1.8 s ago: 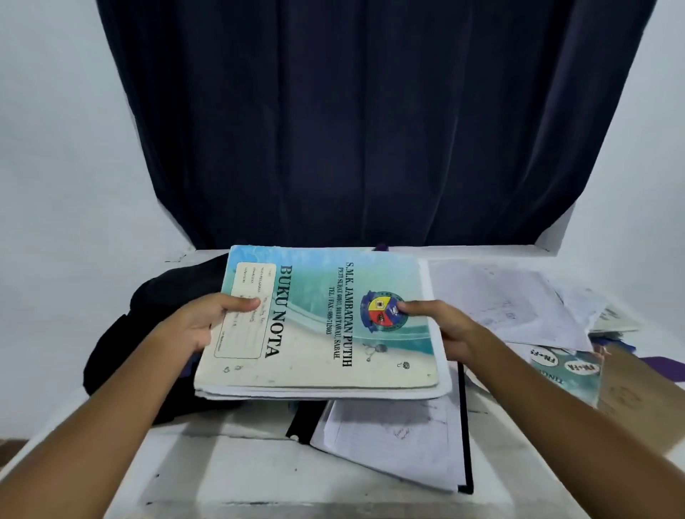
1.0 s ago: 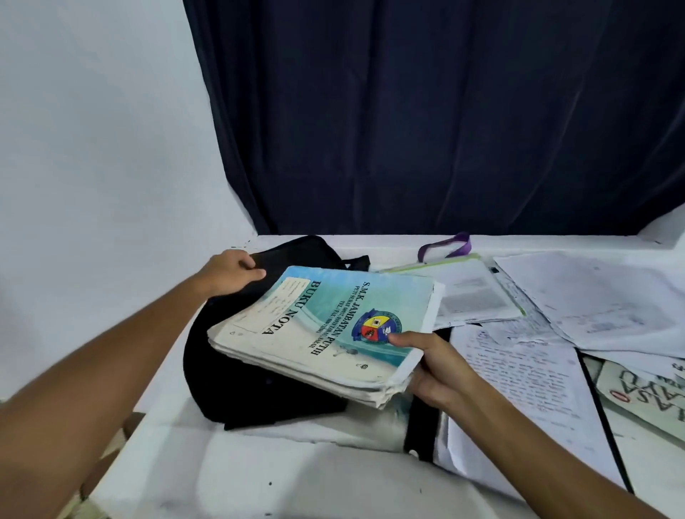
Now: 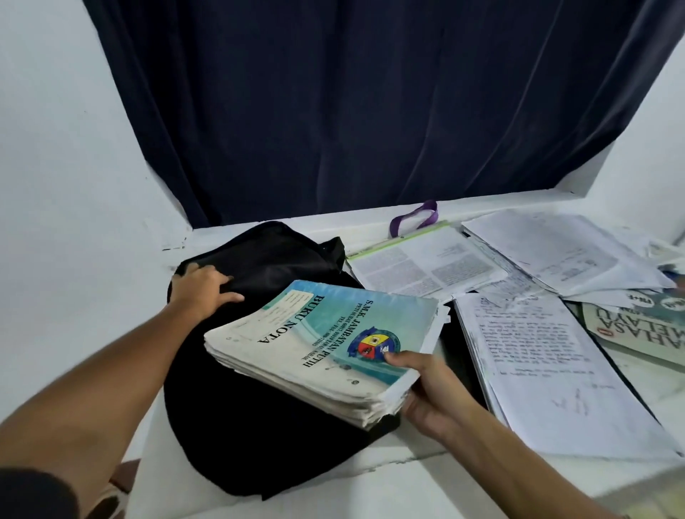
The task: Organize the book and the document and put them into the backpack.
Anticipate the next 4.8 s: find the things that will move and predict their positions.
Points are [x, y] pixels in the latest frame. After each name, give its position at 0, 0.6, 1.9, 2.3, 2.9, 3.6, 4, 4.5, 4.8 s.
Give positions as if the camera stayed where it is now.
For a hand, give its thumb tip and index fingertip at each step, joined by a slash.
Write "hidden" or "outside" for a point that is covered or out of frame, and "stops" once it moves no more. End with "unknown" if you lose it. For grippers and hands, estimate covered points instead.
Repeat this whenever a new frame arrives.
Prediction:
stack of teal Buku Nota notebooks: [326, 345] [310, 324] [299, 325] stops
black backpack: [262, 391] [277, 391] [248, 372] [274, 283] stops
stack of lined paper sheets: [557, 251] [557, 251] [557, 251] [557, 251] [535, 262] [531, 274] [541, 274] [560, 275] [572, 267]
left hand: [242, 297]/[226, 280] [242, 255]/[217, 265] [279, 281]/[263, 243] [459, 275]/[422, 255] [526, 246]/[507, 245] [532, 258]/[498, 241] [540, 267]/[522, 239] [570, 269]/[556, 247] [567, 258]/[558, 243]
right hand: [377, 365]/[361, 348] [334, 350]/[335, 331] [338, 322]/[334, 325] [507, 273]/[498, 270] [648, 241]/[641, 240] [642, 244]/[643, 243] [630, 245]/[633, 246] [621, 248]/[614, 243] [636, 252]/[626, 243]

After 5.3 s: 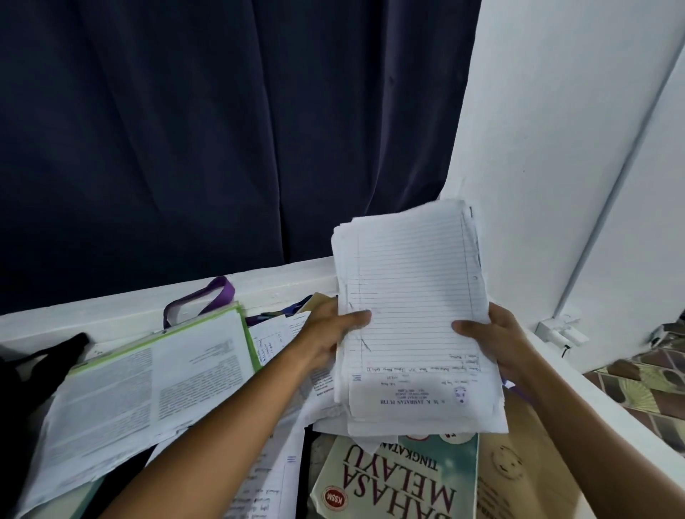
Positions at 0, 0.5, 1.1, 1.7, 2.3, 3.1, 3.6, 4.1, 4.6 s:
stack of lined paper sheets: [412, 316] [420, 302] [418, 307] [376, 338] [279, 338] [258, 339] [283, 329] [289, 497] [246, 477]
left hand: [369, 315]/[368, 307] [367, 320]/[368, 303] [378, 317]/[374, 305] [335, 351]/[334, 328] [215, 362]/[217, 338] [153, 371]/[153, 346] [163, 386]/[173, 359] outside [269, 378]/[256, 378]
right hand: [447, 328]/[450, 309] [455, 344]/[461, 319] [452, 332]/[458, 330] [400, 347]/[409, 350] [303, 357]/[302, 341] [267, 356]/[265, 337] [254, 367]/[255, 352] outside [377, 402]/[382, 417]

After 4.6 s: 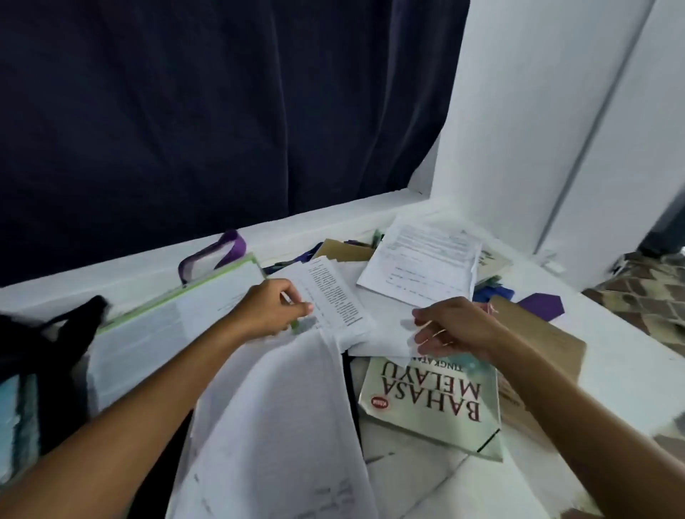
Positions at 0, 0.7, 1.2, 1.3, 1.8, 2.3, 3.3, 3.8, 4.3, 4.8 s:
stack of lined paper sheets: [273, 433] [273, 433] [273, 433] [273, 433] [273, 433] [273, 433] [301, 447] [293, 394] [267, 236] [278, 294]
worksheet with orange highlights: [423, 263] [429, 264] [441, 218] [420, 224] [290, 373] [283, 457] [284, 464] [277, 422] [228, 270] [246, 333]
left hand: [313, 306]/[299, 308] [393, 255]/[386, 254] [390, 231]/[389, 221] [370, 240]/[367, 230] [225, 381]/[218, 373] [211, 499]/[192, 488] [237, 402]/[215, 403] [222, 368]/[212, 338] [150, 301]/[145, 261] [213, 366]/[195, 343]
right hand: [413, 317]/[417, 330] [479, 270]/[481, 274] [473, 238]/[468, 232] [456, 238]/[451, 225] [335, 346]/[324, 330] [330, 431]/[327, 405] [334, 443]/[335, 408] [316, 402]/[340, 327] [284, 293]/[271, 268] [294, 344]/[288, 329]

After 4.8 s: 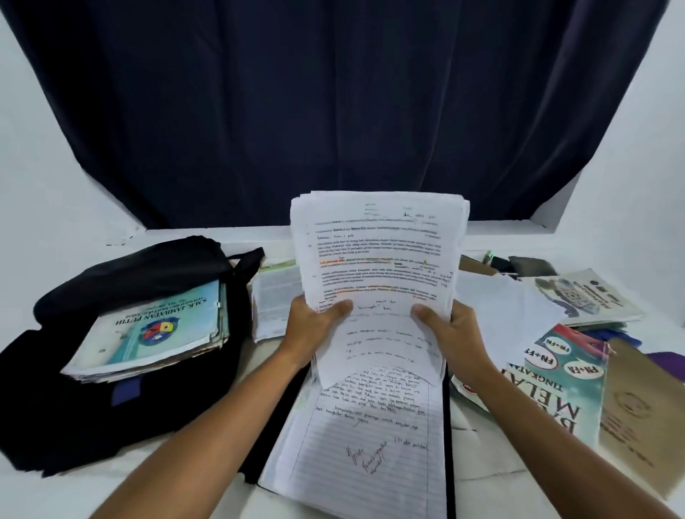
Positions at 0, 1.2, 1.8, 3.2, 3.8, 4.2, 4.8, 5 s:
stack of lined paper sheets: [380, 287] [392, 284] [389, 296] [381, 318] [375, 295] [390, 296] [468, 245] [490, 264]
worksheet with orange highlights: [380, 287] [393, 283] [391, 294] [385, 309] [376, 286] [390, 288] [473, 239] [495, 260]
green folder with clear cover: [276, 300] [276, 300] [276, 300] [291, 284] [289, 280] [292, 276] [360, 249] [383, 328]
left hand: [352, 302]/[343, 283] [356, 301]/[352, 283] [357, 299]/[355, 276] [299, 266]/[301, 259] [299, 264]/[300, 256] [300, 260]/[305, 249] [333, 259]/[336, 252] [344, 323]/[348, 318]
right hand: [414, 304]/[412, 293] [426, 286]/[423, 276] [429, 297]/[422, 284] [412, 310]/[409, 300] [397, 291]/[398, 281] [416, 294]/[416, 281] [498, 250]/[496, 238] [526, 276]/[518, 255]

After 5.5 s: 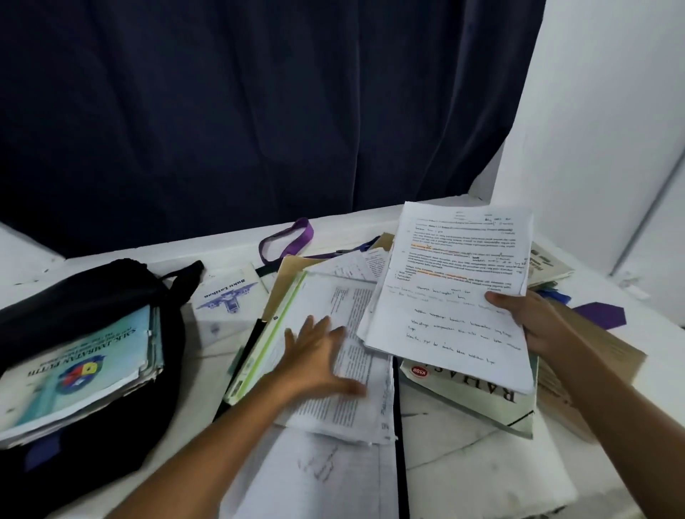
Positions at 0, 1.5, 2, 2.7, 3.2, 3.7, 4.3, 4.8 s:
stack of lined paper sheets: [452, 291] [314, 349] hidden hidden hidden hidden hidden hidden
worksheet with orange highlights: [455, 291] [317, 344] [326, 354] [329, 355] [328, 354] [327, 353] [335, 347] [326, 257]
green folder with clear cover: [321, 353] [256, 341] [310, 354] [309, 354] [309, 353] [308, 352] [315, 346] [296, 254]
left hand: [368, 390]/[343, 323] [201, 263]/[238, 285] [281, 335]/[271, 330] [286, 335]/[273, 328] [287, 336]/[272, 330] [288, 336]/[274, 330] [295, 324]/[297, 309] [269, 284]/[269, 249]
right hand: [485, 300]/[473, 282] [344, 334]/[345, 325] [403, 314]/[394, 333] [395, 334]/[392, 333] [391, 330]/[388, 335] [389, 328]/[387, 332] [378, 333]/[390, 325] [363, 261]/[353, 239]

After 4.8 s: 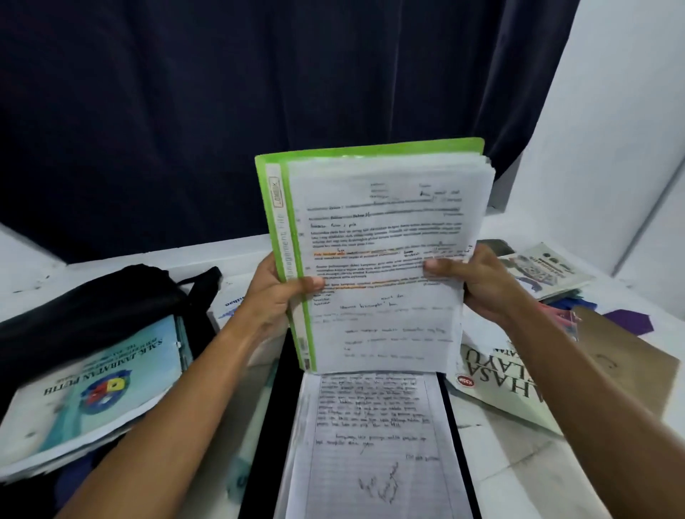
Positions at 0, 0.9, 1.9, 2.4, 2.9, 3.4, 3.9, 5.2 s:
black backpack: [102, 353] [102, 353] [102, 353] [102, 353] [21, 487] [43, 470] [36, 469] [71, 366]
worksheet with orange highlights: [385, 262] [377, 287] [279, 372] [161, 450] [90, 444] [63, 413] [62, 363] [40, 388]
green folder with clear cover: [375, 260] [370, 285] [275, 365] [161, 450] [91, 447] [68, 417] [67, 365] [47, 384]
left hand: [325, 291]/[319, 254] [333, 287]/[322, 261] [158, 390]/[187, 332] [59, 438]/[69, 410] [11, 361]/outside [29, 334]/[0, 348] [6, 294]/outside [273, 328]/[276, 327]
right hand: [429, 267]/[417, 244] [409, 299]/[403, 276] [413, 268]/[343, 299] [251, 461]/[229, 399] [132, 487]/[175, 414] [110, 440]/[121, 407] [55, 395]/[88, 378] [356, 334]/[354, 330]

